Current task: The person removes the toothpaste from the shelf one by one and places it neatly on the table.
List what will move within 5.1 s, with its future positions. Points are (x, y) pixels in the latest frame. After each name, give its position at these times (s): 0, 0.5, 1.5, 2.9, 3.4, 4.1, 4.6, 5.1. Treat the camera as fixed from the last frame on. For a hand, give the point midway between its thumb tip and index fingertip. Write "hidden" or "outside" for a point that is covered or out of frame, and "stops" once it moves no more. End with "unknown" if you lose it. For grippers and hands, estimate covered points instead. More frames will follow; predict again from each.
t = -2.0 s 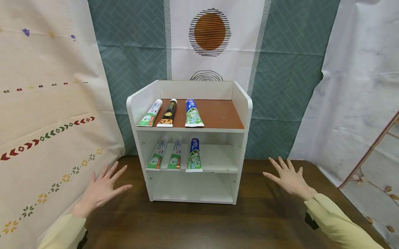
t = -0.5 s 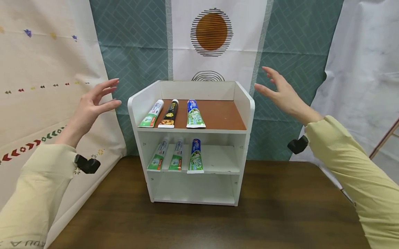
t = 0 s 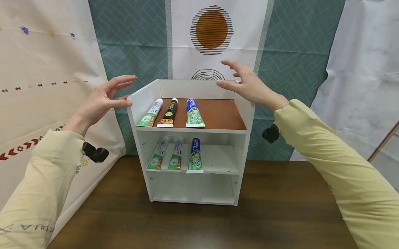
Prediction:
blue and green toothpaste tube: (194, 113) (194, 113) (194, 113) (218, 89) (247, 84) (280, 111) (285, 146) (280, 168)
left hand: (130, 91) (135, 99) (135, 104) stops
right hand: (219, 71) (196, 93) (190, 114) (215, 88) (246, 82) (281, 112) (284, 148) (279, 172)

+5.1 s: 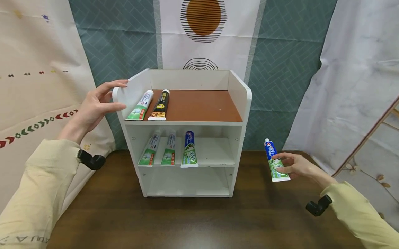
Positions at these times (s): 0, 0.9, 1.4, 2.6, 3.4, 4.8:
blue and green toothpaste tube: (275, 160) (268, 181) (267, 182) (266, 182) (267, 187) (267, 187)
right hand: (274, 164) (265, 186) (264, 187) (263, 188) (268, 169) (240, 65)

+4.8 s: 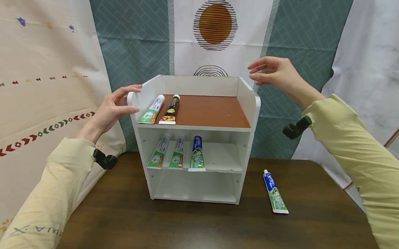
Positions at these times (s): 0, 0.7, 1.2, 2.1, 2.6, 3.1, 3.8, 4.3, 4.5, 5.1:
black toothpaste tube: (171, 110) (171, 110) (171, 110) (170, 113) (171, 110) (182, 104) (218, 88) (252, 80) (267, 80) (290, 111)
right hand: (249, 72) (208, 83) (187, 101) (163, 112) (165, 111) (179, 104) (217, 88) (252, 80) (268, 81) (292, 113)

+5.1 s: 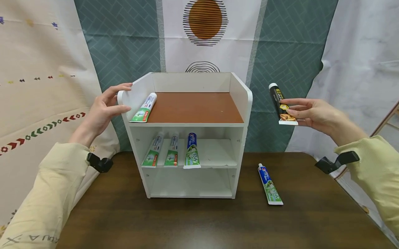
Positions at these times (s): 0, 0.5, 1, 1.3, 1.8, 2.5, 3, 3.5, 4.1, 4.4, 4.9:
black toothpaste tube: (282, 105) (281, 132) (280, 155) (282, 165) (284, 179) (283, 184) (279, 183) stops
right hand: (283, 107) (281, 136) (279, 159) (282, 170) (284, 183) (283, 189) (280, 188) (280, 189) (281, 183) (279, 172) (268, 145)

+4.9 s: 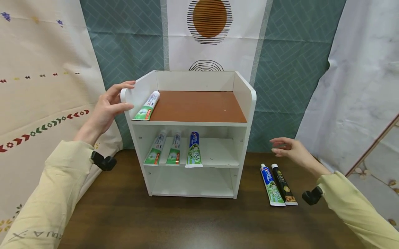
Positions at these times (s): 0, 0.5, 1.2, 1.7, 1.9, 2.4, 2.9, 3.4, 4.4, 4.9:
white and green toothpaste tube: (148, 107) (148, 107) (148, 107) (148, 107) (148, 107) (148, 107) (148, 107) (144, 109) (145, 105) (168, 91)
right hand: (271, 146) (264, 129) (259, 89) (233, 72) (217, 75) (185, 90) (155, 101) (142, 104) (141, 105) (166, 93)

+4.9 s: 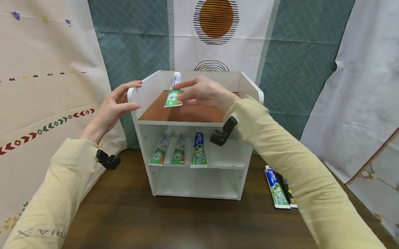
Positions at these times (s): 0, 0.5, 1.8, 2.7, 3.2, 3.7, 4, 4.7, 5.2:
white and green toothpaste tube: (175, 91) (214, 73) (288, 106) (297, 170) (302, 183) (304, 185) (303, 186) stops
right hand: (173, 93) (214, 75) (294, 110) (301, 175) (304, 190) (308, 192) (306, 193) stops

